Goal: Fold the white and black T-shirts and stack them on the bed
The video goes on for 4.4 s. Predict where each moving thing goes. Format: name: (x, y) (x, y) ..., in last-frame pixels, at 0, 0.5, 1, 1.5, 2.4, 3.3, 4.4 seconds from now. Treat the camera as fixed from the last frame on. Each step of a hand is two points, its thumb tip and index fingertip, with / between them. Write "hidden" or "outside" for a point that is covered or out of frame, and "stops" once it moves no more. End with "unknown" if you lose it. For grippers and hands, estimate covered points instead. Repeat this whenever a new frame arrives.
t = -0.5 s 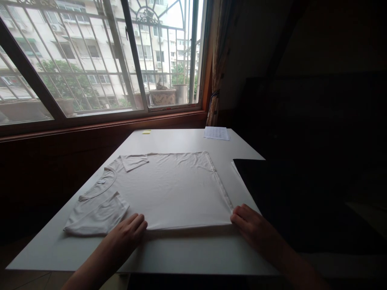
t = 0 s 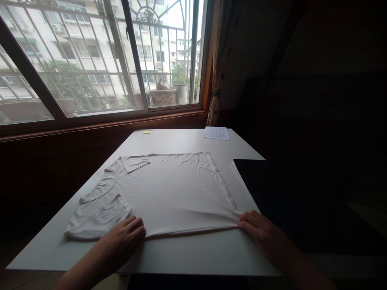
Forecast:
left hand: (139, 235)/(141, 242) (155, 229)/(156, 232) (169, 230)/(171, 236) (168, 228)/(172, 232) (153, 231)/(156, 238) (140, 242)/(143, 252) (145, 236)/(153, 216)
right hand: (252, 228)/(238, 229) (231, 223)/(223, 226) (199, 230)/(199, 233) (204, 227)/(199, 228) (242, 225)/(236, 230) (257, 224)/(251, 229) (185, 229)/(178, 205)

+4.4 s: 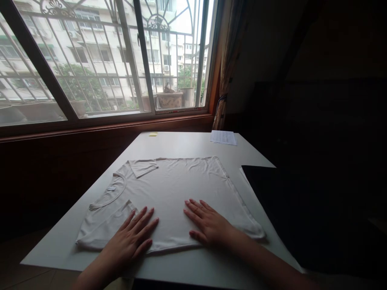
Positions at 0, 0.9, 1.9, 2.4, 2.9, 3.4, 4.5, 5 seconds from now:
left hand: (150, 240)/(159, 221) (151, 252)/(160, 223) (153, 169)/(154, 170) (147, 162)/(149, 162) (150, 165)/(152, 165) (156, 171)/(157, 162) (138, 172)/(140, 166) (141, 169)/(140, 167)
right hand: (190, 236)/(183, 210) (211, 225)/(206, 202) (202, 188)/(196, 182) (157, 168)/(153, 163) (155, 169)/(155, 161) (173, 169)/(172, 162) (218, 162)/(220, 157) (220, 161)/(220, 156)

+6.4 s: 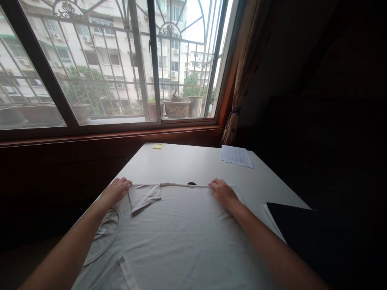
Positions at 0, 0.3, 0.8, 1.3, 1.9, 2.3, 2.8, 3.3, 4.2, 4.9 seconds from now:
white T-shirt: (174, 239) (176, 238) (176, 237) (176, 236) (179, 231) (181, 236) (183, 253) (184, 277) outside outside
left hand: (128, 187)/(132, 185) (130, 186)/(132, 184) (131, 186)/(134, 184) (133, 186)/(132, 186) (135, 178)/(132, 179) (128, 180)/(126, 179) (115, 193)/(113, 191) (63, 289)/(70, 274) outside outside
right hand: (214, 188)/(208, 186) (236, 188)/(231, 186) (237, 191)/(232, 188) (233, 187)/(231, 185) (240, 179)/(239, 179) (249, 181)/(247, 180) (263, 193)/(260, 189) (296, 257)/(286, 247) outside/(329, 284) outside

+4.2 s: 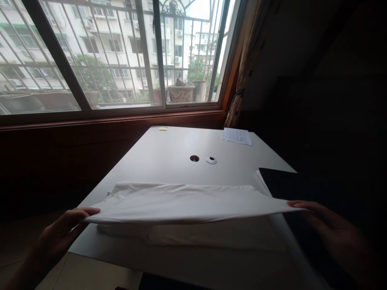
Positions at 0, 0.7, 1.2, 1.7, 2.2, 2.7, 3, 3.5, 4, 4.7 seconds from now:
white T-shirt: (187, 210) (187, 218) stops
left hand: (87, 225)/(94, 219) (95, 235)/(101, 227) (96, 235)/(101, 226) (97, 229)/(101, 220) (94, 233)/(99, 225) (93, 234)/(94, 233) (93, 230)/(95, 226) (90, 218)/(94, 212) (120, 189)/(119, 181) (120, 188)/(121, 187)
right hand: (301, 211)/(293, 206) (292, 239)/(287, 239) (258, 233)/(258, 235) (150, 243)/(147, 241) (148, 237)/(145, 236) (144, 240)/(145, 240) (145, 244)/(146, 247) (142, 251)/(144, 245) (142, 246)/(143, 247) (143, 234)/(143, 233)

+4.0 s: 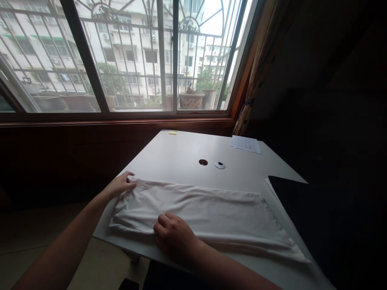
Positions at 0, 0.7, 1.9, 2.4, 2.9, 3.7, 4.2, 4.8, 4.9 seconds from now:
left hand: (136, 184)/(135, 177) (138, 181)/(138, 181) (114, 207)/(119, 210) (128, 187)/(128, 184) (137, 171)/(134, 168) (158, 188)/(160, 178) (150, 181)/(149, 173) (180, 188)/(183, 178) (191, 195)/(194, 185)
right hand: (157, 236)/(158, 236) (159, 224)/(159, 224) (157, 230)/(157, 231) (158, 237)/(158, 236) (161, 241)/(159, 235) (196, 203)/(195, 189) (238, 201)/(237, 189) (259, 196)/(253, 192) (252, 198)/(247, 197)

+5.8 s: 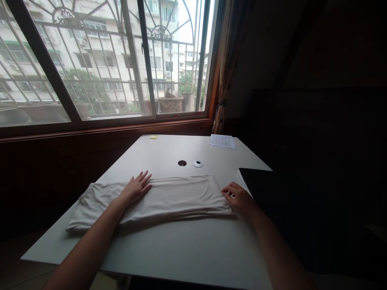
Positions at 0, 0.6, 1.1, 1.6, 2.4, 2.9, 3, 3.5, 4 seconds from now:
left hand: (151, 186)/(152, 176) (151, 224)/(151, 221) (149, 222)/(149, 224) (153, 220)/(161, 205) (165, 226)/(171, 206) (165, 225)/(171, 206) (164, 221)/(170, 207) (165, 206)/(166, 209) (166, 208)/(167, 208)
right hand: (225, 193)/(222, 195) (223, 210)/(222, 211) (232, 207)/(228, 214) (221, 199)/(221, 191) (228, 199)/(227, 192) (229, 199)/(227, 198) (224, 206)/(225, 206) (231, 199)/(226, 195) (233, 209)/(229, 207)

